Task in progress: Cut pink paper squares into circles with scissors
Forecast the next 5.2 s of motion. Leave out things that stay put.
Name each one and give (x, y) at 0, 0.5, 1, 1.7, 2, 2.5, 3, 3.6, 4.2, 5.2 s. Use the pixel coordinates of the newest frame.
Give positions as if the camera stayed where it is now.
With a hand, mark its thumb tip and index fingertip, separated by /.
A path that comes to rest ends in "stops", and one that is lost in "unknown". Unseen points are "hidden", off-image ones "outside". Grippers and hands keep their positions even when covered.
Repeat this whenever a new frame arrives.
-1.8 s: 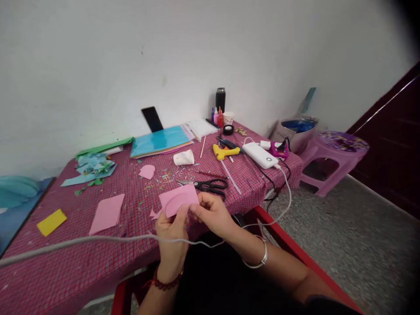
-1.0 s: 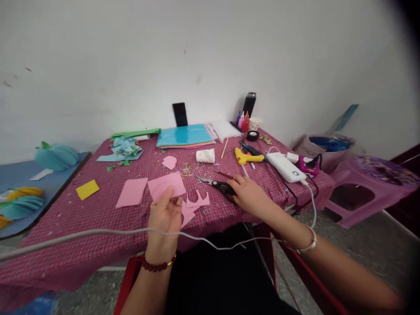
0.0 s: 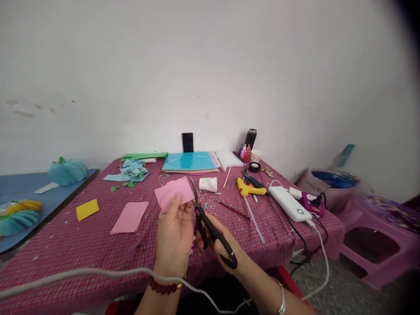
black scissors: (207, 225) (206, 228) (206, 229) (206, 232) (207, 233) (209, 233) (211, 233) (214, 234) (216, 235) (219, 238)
pink paper piece: (174, 193) (176, 196) (177, 197) (179, 197) (179, 198) (182, 201) stops
pink half-circle paper template: (174, 198) (176, 199) (177, 201) (177, 203) (177, 203) (180, 205) (181, 204) (182, 202) stops
left hand: (181, 194)/(177, 196) (183, 195)/(181, 198) (184, 197)/(182, 198) (188, 197)/(186, 201) (188, 197)/(184, 201) (192, 202)/(187, 203) stops
right hand: (218, 249)/(195, 214) (213, 249)/(195, 217) (211, 249)/(196, 218) (210, 251)/(196, 223) (211, 254)/(197, 223) (214, 256)/(200, 222) (210, 251)/(202, 221) (211, 251)/(203, 222) (215, 253)/(206, 225) (221, 253)/(206, 229)

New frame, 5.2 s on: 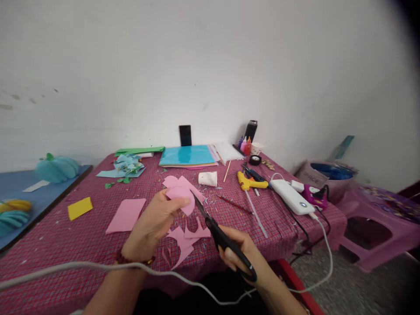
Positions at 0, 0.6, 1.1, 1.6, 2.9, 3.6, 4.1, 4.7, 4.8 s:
black scissors: (222, 238) (222, 238) (221, 237) (220, 224) (214, 218) (222, 228) (203, 256) (206, 248) (206, 248)
pink paper piece: (183, 196) (187, 209) (185, 204) (187, 207) (175, 211) (160, 213) (145, 210) (177, 224) (176, 224)
pink half-circle paper template: (181, 198) (186, 211) (183, 207) (186, 209) (171, 214) (156, 218) (142, 215) (174, 228) (174, 228)
left hand: (193, 199)/(187, 200) (196, 216)/(192, 216) (194, 208)/(190, 207) (192, 215)/(190, 218) (169, 205)/(165, 212) (153, 206)/(147, 212) (134, 208)/(133, 218) (170, 216)/(164, 227) (171, 216)/(164, 228)
right hand: (225, 254)/(207, 227) (230, 256)/(206, 228) (225, 257)/(211, 224) (222, 223)/(217, 207) (227, 234)/(219, 224) (239, 242)/(221, 216) (215, 291)/(195, 271) (218, 276)/(192, 247) (217, 277)/(191, 243)

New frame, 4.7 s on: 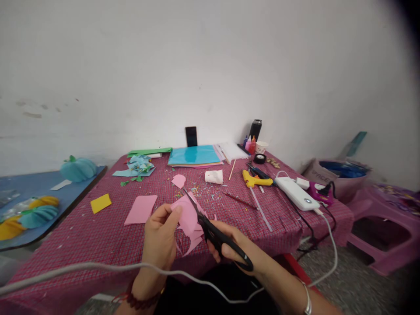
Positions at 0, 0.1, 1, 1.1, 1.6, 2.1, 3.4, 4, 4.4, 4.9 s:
black scissors: (214, 234) (214, 234) (210, 233) (210, 234) (212, 236) (211, 237) (218, 242) (217, 240) stops
pink paper piece: (188, 214) (188, 214) (184, 213) (183, 213) (182, 215) (180, 217) (186, 228) (187, 227) (187, 219) (187, 218)
pink half-circle paper template: (186, 217) (186, 218) (183, 216) (182, 216) (180, 218) (178, 218) (185, 230) (185, 229) (186, 221) (186, 220)
left hand: (182, 207)/(177, 217) (183, 207)/(177, 217) (180, 206)/(173, 217) (179, 206)/(173, 217) (177, 207)/(172, 216) (175, 208)/(171, 219) (188, 216)/(182, 223) (189, 217)/(180, 225) (186, 208)/(181, 217) (186, 208)/(178, 217)
right hand: (225, 254)/(201, 234) (224, 256)/(200, 231) (212, 256)/(199, 230) (212, 256)/(199, 230) (214, 259)/(200, 233) (217, 260)/(198, 235) (226, 264)/(203, 236) (226, 263)/(204, 237) (228, 261)/(209, 248) (224, 260)/(205, 238)

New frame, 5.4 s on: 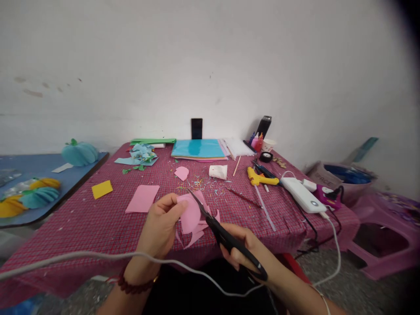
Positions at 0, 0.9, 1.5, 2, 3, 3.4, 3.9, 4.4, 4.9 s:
black scissors: (223, 234) (223, 233) (225, 235) (229, 237) (242, 236) (244, 237) (246, 226) (227, 210) (235, 212)
pink paper piece: (191, 213) (195, 216) (193, 218) (193, 221) (192, 231) (193, 232) (194, 231) (192, 209) (198, 201)
pink half-circle paper template: (190, 214) (194, 217) (192, 220) (193, 222) (192, 231) (194, 232) (195, 231) (193, 209) (199, 201)
left hand: (191, 202)/(182, 210) (196, 205)/(188, 212) (196, 206)/(188, 214) (196, 209)/(188, 215) (200, 220)/(193, 222) (202, 221)/(197, 223) (203, 219)/(196, 221) (193, 200)/(188, 202) (198, 200)/(192, 200)
right hand: (231, 258)/(211, 238) (233, 254)/(223, 255) (235, 257)/(227, 258) (239, 258)/(224, 250) (249, 261)/(226, 232) (250, 260)/(229, 231) (245, 240)/(230, 218) (239, 218)/(230, 206) (225, 208)/(218, 199)

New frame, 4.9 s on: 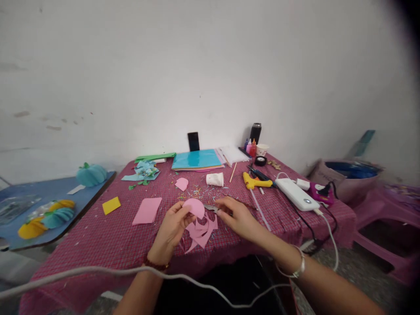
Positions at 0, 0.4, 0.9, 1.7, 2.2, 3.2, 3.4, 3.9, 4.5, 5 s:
pink paper piece: (195, 207) (195, 203) (196, 209) (173, 180) (182, 183) (182, 179) stops
pink half-circle paper template: (195, 207) (195, 203) (196, 209) (207, 184) (204, 187) (207, 191) (207, 191) (206, 193) (204, 192) (187, 194)
left hand: (193, 206)/(189, 207) (195, 208)/(189, 200) (194, 209)/(192, 198) (174, 181)/(169, 181) (181, 185)/(179, 186) (171, 167)/(170, 167) (160, 192)/(163, 189) (150, 225)/(155, 208) (145, 223)/(150, 207) (140, 209)/(145, 208)
right hand: (219, 212)/(213, 205) (193, 196)/(196, 203) (193, 201)/(192, 208) (207, 187)/(210, 187) (204, 183)/(207, 189) (206, 186)/(210, 193) (206, 187)/(209, 193) (205, 191)/(209, 194) (203, 191)/(205, 191) (188, 192)/(186, 191)

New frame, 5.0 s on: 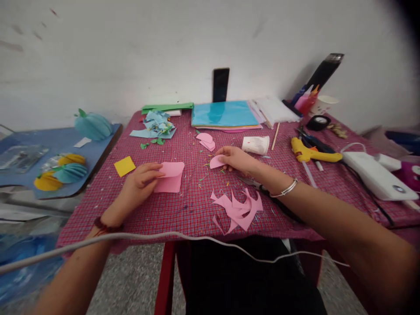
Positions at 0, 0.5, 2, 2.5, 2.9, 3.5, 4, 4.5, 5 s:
pink paper rectangle: (171, 170) (205, 151) (216, 166) (238, 142) (245, 128) (235, 143) (227, 156) (234, 149) (228, 156)
pink paper rectangle: (168, 185) hidden (172, 173) (200, 137) (228, 151) (219, 152) (223, 160) (237, 155) (231, 164)
left hand: (161, 179)/(165, 177) (198, 154)/(195, 153) (164, 183)/(170, 178) (196, 145)/(190, 138) (223, 155)/(219, 153) (219, 153)/(210, 148) (227, 158)/(223, 149) (226, 154)/(222, 162) (219, 152)/(219, 161)
right hand: (218, 159)/(216, 158) (218, 158)/(215, 157) (224, 167)/(222, 165) (237, 150)/(234, 144) (250, 144)/(247, 136) (237, 159)/(231, 151) (244, 149)/(235, 150) (239, 148)/(239, 149) (236, 153)/(231, 156)

